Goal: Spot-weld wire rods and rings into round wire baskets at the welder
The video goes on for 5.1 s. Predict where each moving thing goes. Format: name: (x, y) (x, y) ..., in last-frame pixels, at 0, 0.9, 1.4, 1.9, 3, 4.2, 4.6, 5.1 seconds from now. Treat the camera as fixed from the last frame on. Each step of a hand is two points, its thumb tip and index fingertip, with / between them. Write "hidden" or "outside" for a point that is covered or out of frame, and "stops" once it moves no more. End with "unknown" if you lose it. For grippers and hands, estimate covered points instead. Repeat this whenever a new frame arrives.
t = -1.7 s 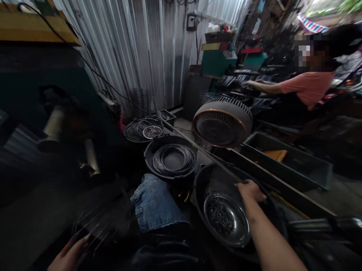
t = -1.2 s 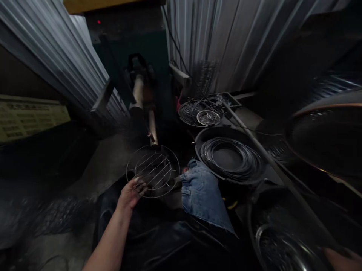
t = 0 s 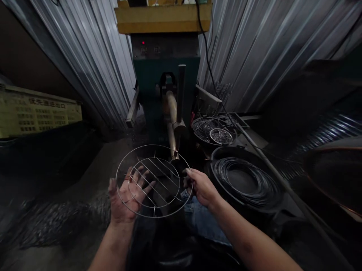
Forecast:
round wire basket: (155, 181) (153, 175) (159, 173) (165, 179) (161, 180) (170, 181) (162, 172) (159, 171)
left hand: (115, 177)/(133, 167) (125, 160)/(147, 154) (135, 162)/(151, 153) (141, 161)/(156, 154) (141, 155)/(160, 151) (148, 163)/(161, 153) (139, 161)/(152, 151) (136, 161)/(148, 151)
right hand: (186, 169)/(185, 175) (193, 175)/(190, 180) (194, 178)/(191, 179) (191, 153)/(191, 152) (180, 145)/(181, 146) (195, 158)/(194, 152) (186, 149)/(185, 148) (182, 147)/(182, 150)

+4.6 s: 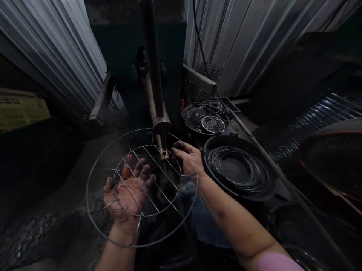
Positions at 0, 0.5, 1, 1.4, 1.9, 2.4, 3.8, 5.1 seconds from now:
round wire basket: (145, 184) (141, 184) (141, 181) (141, 180) (143, 182) (137, 185) (143, 183) (139, 179)
left hand: (111, 176)/(131, 157) (107, 176)/(125, 158) (106, 175)/(125, 158) (123, 168)/(138, 154) (157, 177)/(155, 158) (157, 174)/(144, 157) (155, 190)/(149, 160) (155, 187)/(138, 158)
right hand: (174, 150)/(174, 148) (170, 147)/(170, 151) (168, 145)/(168, 148) (181, 172)/(179, 161) (185, 167)/(185, 168) (173, 151)/(172, 154) (184, 164)/(184, 164) (169, 144)/(169, 146)

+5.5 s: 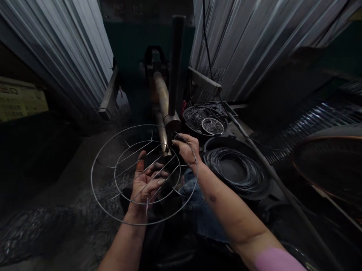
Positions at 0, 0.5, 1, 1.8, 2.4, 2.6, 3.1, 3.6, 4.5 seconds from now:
round wire basket: (146, 173) (145, 172) (156, 185) (148, 181) (146, 176) (146, 176) (149, 176) (145, 181) (141, 171)
left hand: (163, 181)/(144, 153) (138, 161)/(164, 159) (145, 175)/(171, 163) (139, 171)/(160, 156) (139, 166)/(159, 151) (140, 165)/(158, 151) (142, 172)/(160, 153) (145, 180)/(155, 152) (141, 170)/(149, 146)
right hand: (172, 139)/(173, 141) (190, 166)/(191, 161) (188, 154)/(190, 152) (173, 142)/(174, 141) (171, 139)/(172, 139) (172, 138)/(172, 138) (187, 161)/(186, 154) (179, 147)/(180, 145) (173, 140)/(173, 139)

